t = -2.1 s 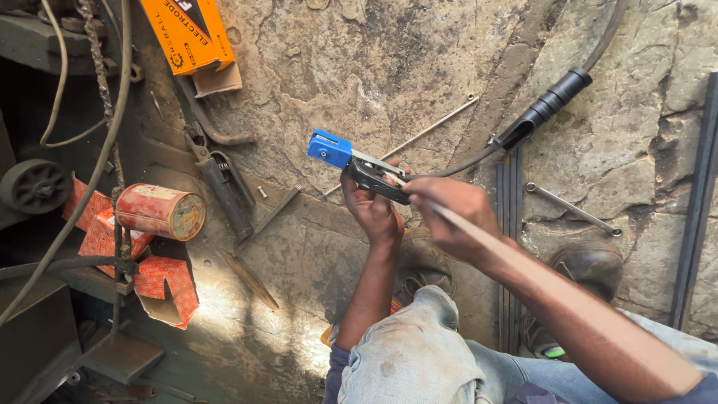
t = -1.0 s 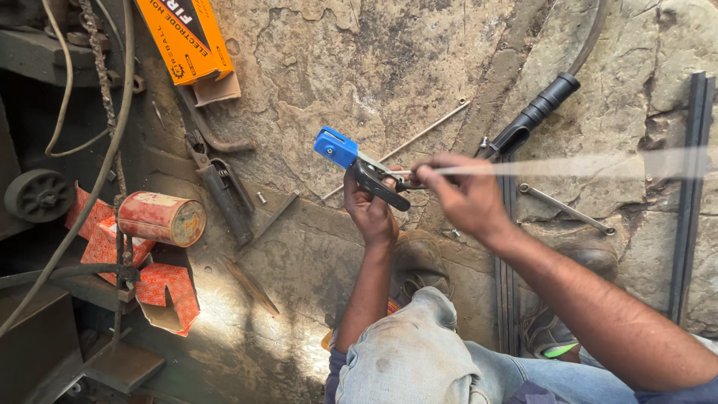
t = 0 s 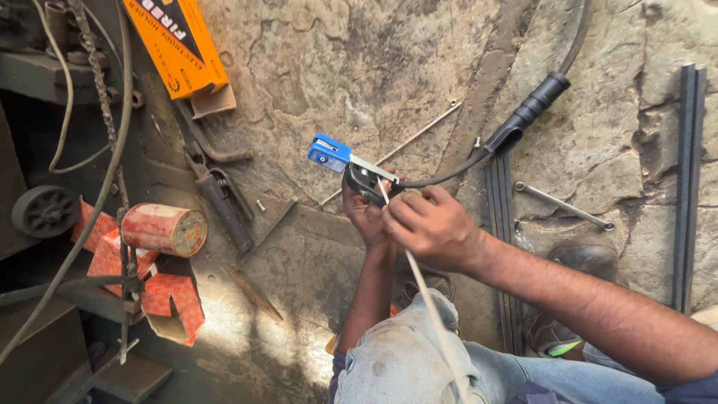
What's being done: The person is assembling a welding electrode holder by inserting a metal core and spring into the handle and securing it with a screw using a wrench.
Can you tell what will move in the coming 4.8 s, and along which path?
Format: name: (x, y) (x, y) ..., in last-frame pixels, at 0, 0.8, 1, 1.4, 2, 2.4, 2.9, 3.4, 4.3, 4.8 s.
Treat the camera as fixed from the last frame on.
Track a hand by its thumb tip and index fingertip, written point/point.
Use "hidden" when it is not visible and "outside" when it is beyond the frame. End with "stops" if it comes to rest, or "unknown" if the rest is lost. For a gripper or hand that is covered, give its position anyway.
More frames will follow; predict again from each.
blue-headed electrode holder: (350, 167) (357, 162) (374, 163) (367, 161) (342, 144) (294, 121) (384, 142) (405, 153) (420, 150) (412, 147)
thin welding rod: (424, 292) (483, 252) stops
black ribbed handle sleeve: (527, 113) (527, 113) (552, 102) (526, 112) (581, 129) stops
dark welding cable: (449, 175) (455, 164) (463, 172) (460, 171) (464, 156) (426, 137) (475, 173) (471, 195) (471, 197) (465, 189)
small metal clamp plate: (477, 141) (477, 141) (477, 141) (477, 141) (510, 143) (629, 131) (556, 206) hidden hidden hidden
left hand: (384, 181)/(364, 164) (390, 174)/(369, 156) (403, 179)/(381, 157) (397, 180)/(377, 156) (390, 164)/(357, 136) (353, 146)/(309, 114) (419, 174)/(392, 134) (433, 188)/(410, 145) (444, 189)/(420, 141) (436, 185)/(411, 141)
right hand: (402, 226)/(395, 210) (524, 218)/(532, 219) (486, 117)/(485, 113) (546, 70)/(530, 81) (492, 142)/(504, 133) (593, 110)/(604, 107) (510, 143)/(509, 134) (438, 161)/(429, 153) (444, 152)/(436, 156) (432, 152)/(432, 157)

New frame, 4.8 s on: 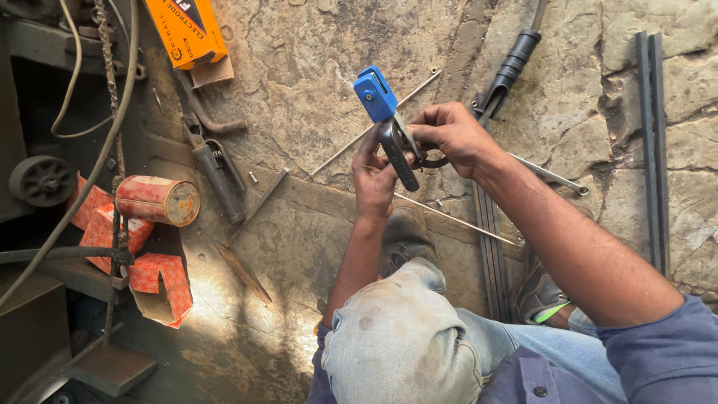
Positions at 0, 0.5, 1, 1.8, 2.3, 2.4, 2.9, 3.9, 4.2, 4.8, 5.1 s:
blue-headed electrode holder: (388, 123) (389, 122) (381, 117) (379, 142) (376, 145) (377, 144) (377, 145) (379, 184) (379, 185) stops
dark welding cable: (438, 163) (477, 126) (482, 125) (479, 138) (478, 140) (479, 141) (480, 144) (449, 200) (455, 199) (487, 184) (487, 184)
small metal clamp plate: hidden hidden hidden hidden (399, 161) (400, 160) (398, 160) (399, 197) (400, 197) hidden hidden
left hand: (411, 158)/(388, 119) (410, 157)/(387, 117) (404, 151)/(385, 115) (399, 162)/(385, 143) (399, 161)/(386, 148) (398, 160)/(388, 148) (394, 159)/(385, 152) (401, 199)/(398, 191) (401, 200)/(399, 193) (398, 203)/(397, 198) (398, 203)/(397, 199)
right hand: (407, 129)/(408, 135) (409, 126)/(406, 134) (411, 152)/(400, 132) (413, 166)/(402, 148) (412, 168)/(411, 148) (413, 167)/(413, 148) (411, 169)/(412, 146) (434, 139)/(440, 133) (438, 111)/(442, 113) (405, 198)/(395, 187) (403, 196)/(398, 188)

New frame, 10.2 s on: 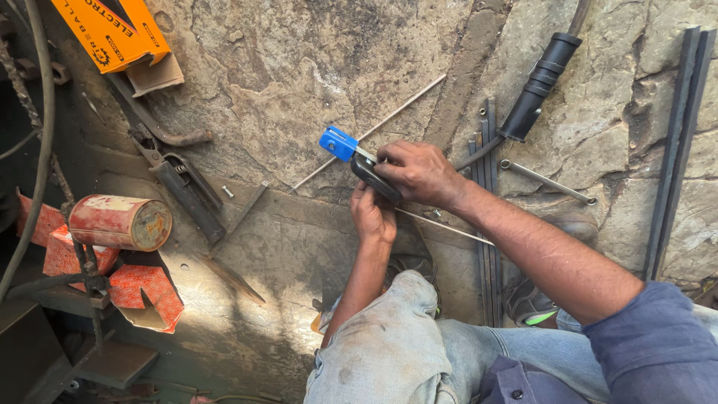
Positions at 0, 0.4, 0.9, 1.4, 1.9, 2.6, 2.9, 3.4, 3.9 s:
blue-headed electrode holder: (357, 159) (355, 158) (356, 160) (356, 160) (355, 160) (360, 158) (357, 158) (369, 144) (390, 133)
dark welding cable: (478, 155) (479, 153) (477, 153) (478, 152) (482, 150) (485, 150) (483, 147) (493, 135) (512, 129)
left hand: (371, 179)/(375, 169) (372, 181)/(373, 170) (373, 181)/(374, 168) (385, 179)/(379, 168) (384, 177)/(378, 171) (385, 178)/(380, 168) (384, 176)/(378, 167) (392, 167)/(386, 155) (413, 157)/(407, 147)
right hand: (384, 180)/(381, 170) (385, 178)/(381, 165) (382, 182)/(381, 171) (384, 177)/(384, 169) (386, 179)/(379, 168) (384, 176)/(386, 167) (387, 179)/(382, 170) (396, 173)/(378, 164) (403, 169)/(396, 163)

